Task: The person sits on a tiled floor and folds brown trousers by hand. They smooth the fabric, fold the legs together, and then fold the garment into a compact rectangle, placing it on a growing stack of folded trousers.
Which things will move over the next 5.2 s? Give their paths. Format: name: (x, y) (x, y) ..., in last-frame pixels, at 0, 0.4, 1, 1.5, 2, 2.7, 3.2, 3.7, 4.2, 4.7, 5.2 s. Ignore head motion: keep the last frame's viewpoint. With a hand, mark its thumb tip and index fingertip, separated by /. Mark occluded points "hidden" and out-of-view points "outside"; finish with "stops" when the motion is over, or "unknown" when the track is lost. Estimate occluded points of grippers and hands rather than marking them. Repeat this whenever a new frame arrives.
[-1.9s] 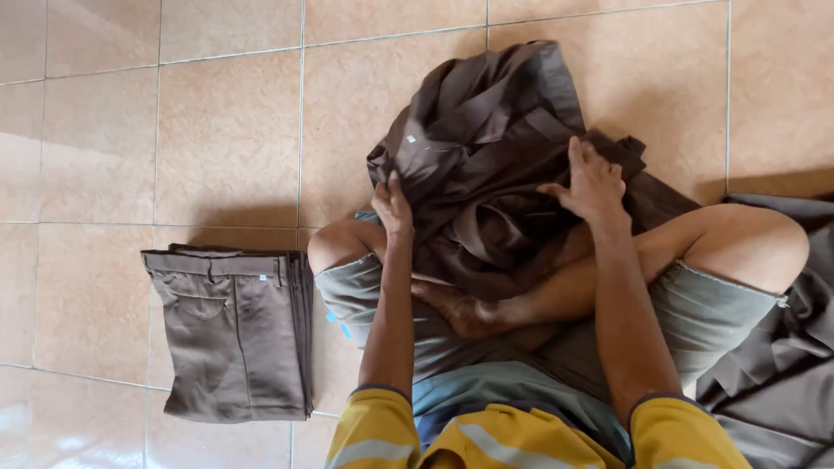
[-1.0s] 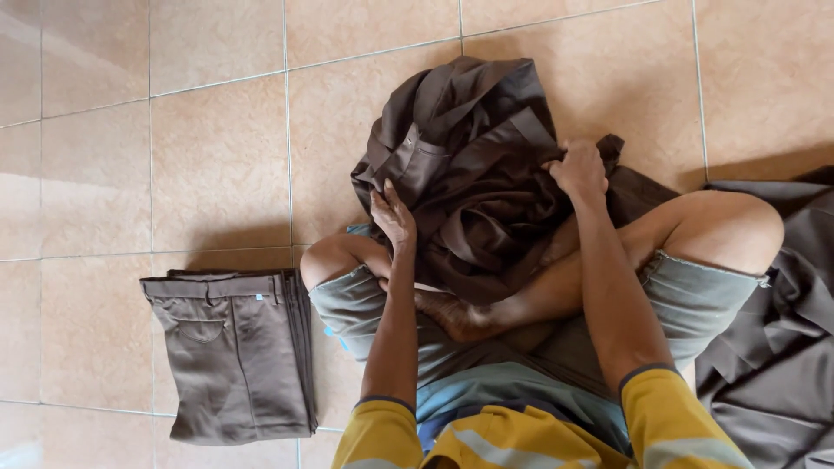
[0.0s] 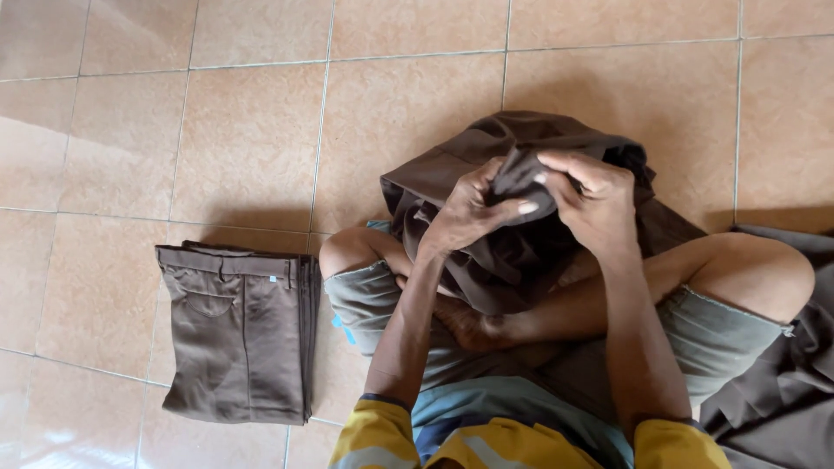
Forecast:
brown trousers: (511, 202) (441, 176) (504, 138) (513, 131) (528, 128) (520, 134) (524, 133) (522, 126) (527, 125) (500, 116) (429, 141)
left hand: (538, 205)/(539, 165) (316, 158)/(316, 166) (318, 170)/(317, 176) (304, 188)/(303, 197) (321, 177)/(315, 179) (321, 182)/(312, 184) (315, 192)/(307, 197) (313, 194)/(305, 198) (409, 174)/(357, 163) (438, 143)/(453, 113) (339, 164)/(344, 143)
right hand: (549, 170)/(537, 155) (475, 280)/(502, 211) (573, 203)/(586, 172) (560, 183)/(556, 175) (632, 182)/(627, 178) (517, 178)/(514, 181) (492, 213)/(514, 199) (566, 160)/(560, 155) (559, 155)/(554, 154) (565, 142)/(566, 127) (628, 137)/(629, 108)

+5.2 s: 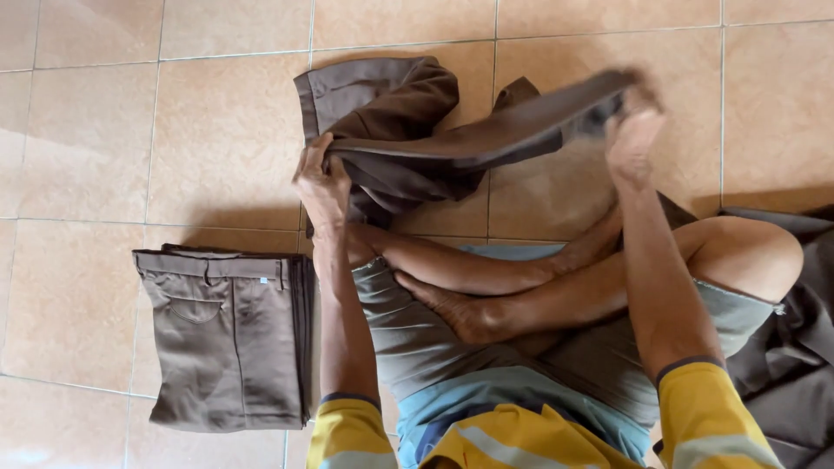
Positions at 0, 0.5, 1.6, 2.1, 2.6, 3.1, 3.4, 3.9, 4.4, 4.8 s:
brown trousers: (424, 137) (439, 134) (447, 147) (451, 146) (451, 163) (451, 169) (450, 162) (454, 142) (481, 121) (469, 137)
left hand: (330, 162)/(335, 140) (368, 154)/(367, 137) (366, 200)/(365, 187) (360, 194)/(358, 180) (348, 190)/(345, 179) (353, 193)/(345, 180) (350, 192)/(346, 181) (341, 115)/(341, 109) (341, 194)/(344, 184) (443, 200)/(440, 169)
right hand: (623, 131)/(623, 103) (532, 167)/(528, 155) (532, 222)/(537, 214) (567, 144)/(564, 113) (614, 181)/(625, 188) (458, 252)/(464, 226) (530, 200)/(526, 194) (609, 120)/(606, 116) (600, 175)/(596, 158) (577, 201)/(571, 182)

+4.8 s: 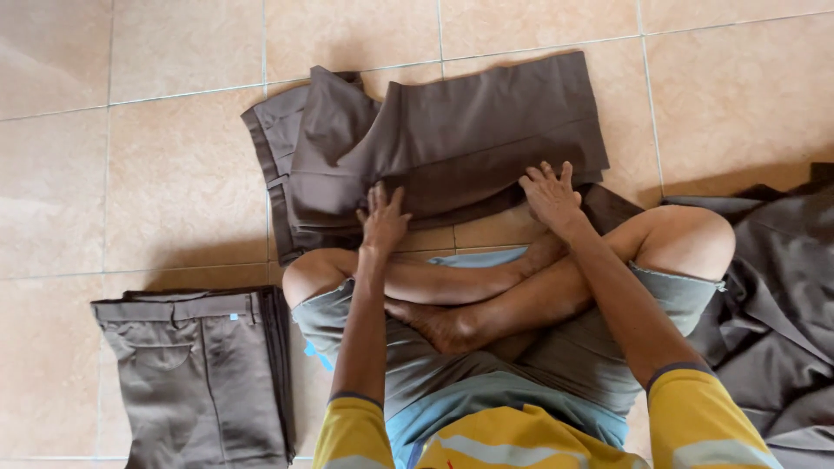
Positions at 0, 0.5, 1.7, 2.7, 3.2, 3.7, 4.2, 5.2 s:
brown trousers: (424, 150) (394, 141) (399, 146) (406, 144) (410, 144) (362, 149) (418, 138) (414, 140)
left hand: (407, 213)/(400, 184) (378, 220)/(376, 195) (380, 205)/(361, 186) (406, 218)/(399, 216) (405, 214)/(392, 182) (407, 213)/(389, 182) (413, 199)/(397, 185) (419, 210)/(408, 193)
right hand: (533, 199)/(525, 182) (569, 154)/(575, 154) (573, 143)/(582, 146) (579, 153)/(584, 156) (585, 149)/(595, 143) (502, 137)/(515, 136) (607, 132)/(632, 124) (524, 129)/(513, 116)

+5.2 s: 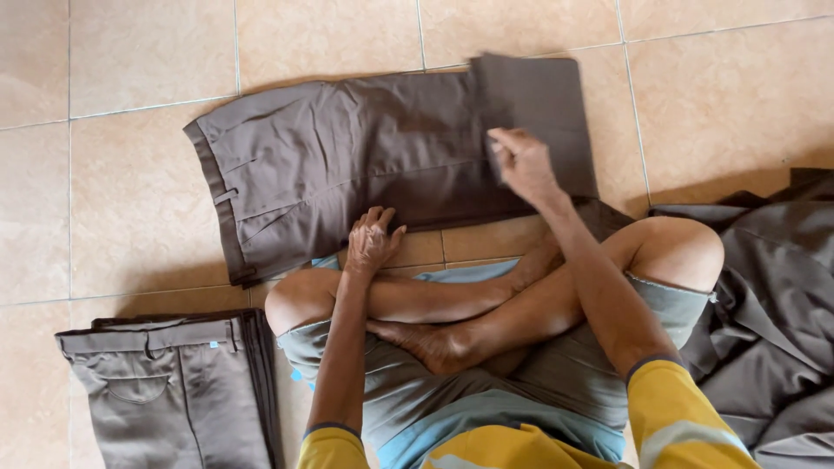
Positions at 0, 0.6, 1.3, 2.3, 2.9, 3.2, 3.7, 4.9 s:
brown trousers: (397, 156) (410, 155) (399, 160) (396, 155) (425, 153) (419, 158) (408, 152) (367, 164)
left hand: (405, 228)/(393, 209) (390, 220)/(373, 203) (446, 169)/(436, 166) (419, 158)/(411, 161) (464, 167)/(454, 175) (452, 185)/(438, 184) (438, 187)/(420, 159) (390, 195)/(375, 186)
right hand: (510, 144)/(499, 131) (584, 142)/(594, 143) (583, 137)/(589, 152) (461, 216)/(456, 216) (541, 155)/(545, 169) (538, 178)/(547, 185) (533, 196)/(540, 197) (537, 167)/(555, 164)

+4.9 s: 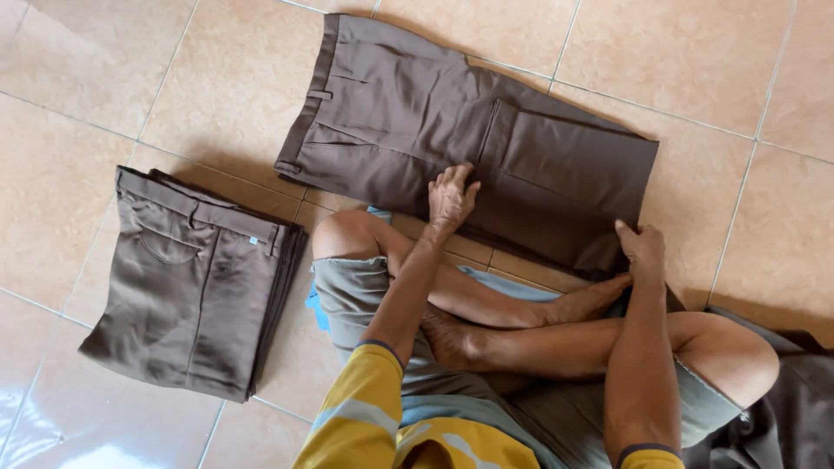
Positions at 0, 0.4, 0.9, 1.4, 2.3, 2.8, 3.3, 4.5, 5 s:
brown trousers: (467, 146) (468, 148) (496, 160) (485, 151) (491, 155) (491, 159) (491, 165) (496, 158) (494, 156)
left hand: (477, 184)/(468, 169) (478, 189)/(469, 170) (497, 213)/(500, 193) (517, 225)/(527, 225) (436, 182)/(425, 176) (409, 173)/(405, 173) (398, 178)/(394, 182) (551, 253)/(536, 211) (550, 248)/(535, 208)
right hand: (623, 222)/(639, 228) (625, 218)/(642, 222) (674, 225)/(691, 224) (558, 127)/(567, 123) (584, 202)/(595, 220) (566, 204)/(583, 219) (555, 212)/(569, 221) (592, 127)/(590, 111) (595, 106)/(584, 106)

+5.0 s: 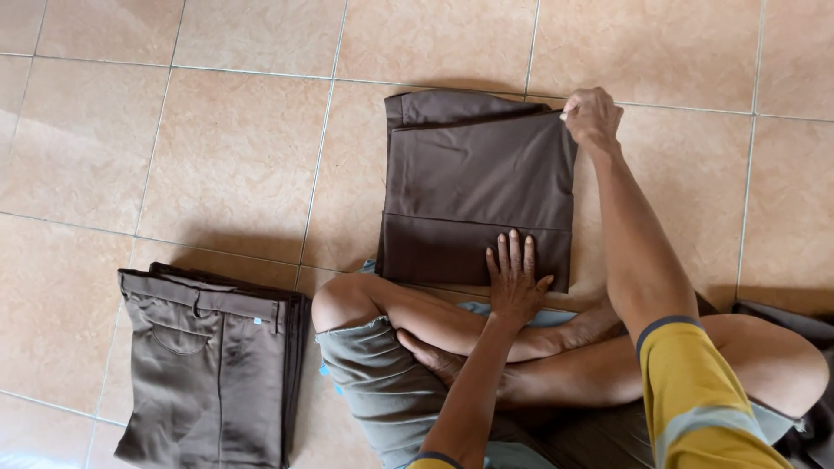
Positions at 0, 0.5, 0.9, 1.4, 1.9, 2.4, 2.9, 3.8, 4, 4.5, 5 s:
brown trousers: (478, 189) (475, 188) (479, 189) (475, 185) (475, 185) (480, 176) (491, 192) (487, 154) (500, 143) (494, 192) (498, 194)
left hand: (554, 275)/(530, 237) (552, 277)/(528, 238) (554, 276)/(529, 239) (551, 279)/(529, 241) (446, 224)/(413, 200) (402, 220)/(368, 214) (424, 234)/(407, 221) (468, 234)/(469, 235) (435, 239)/(433, 222) (430, 280)/(424, 286) (414, 246)/(391, 234)
right hand: (574, 112)/(562, 115) (583, 151)/(588, 149) (565, 126)/(575, 128) (556, 203)/(586, 182) (526, 242)/(558, 221) (523, 235)/(556, 218) (477, 222)/(497, 220) (510, 173)/(499, 142) (580, 191)/(588, 165) (573, 232)/(589, 235) (582, 243)/(598, 228)

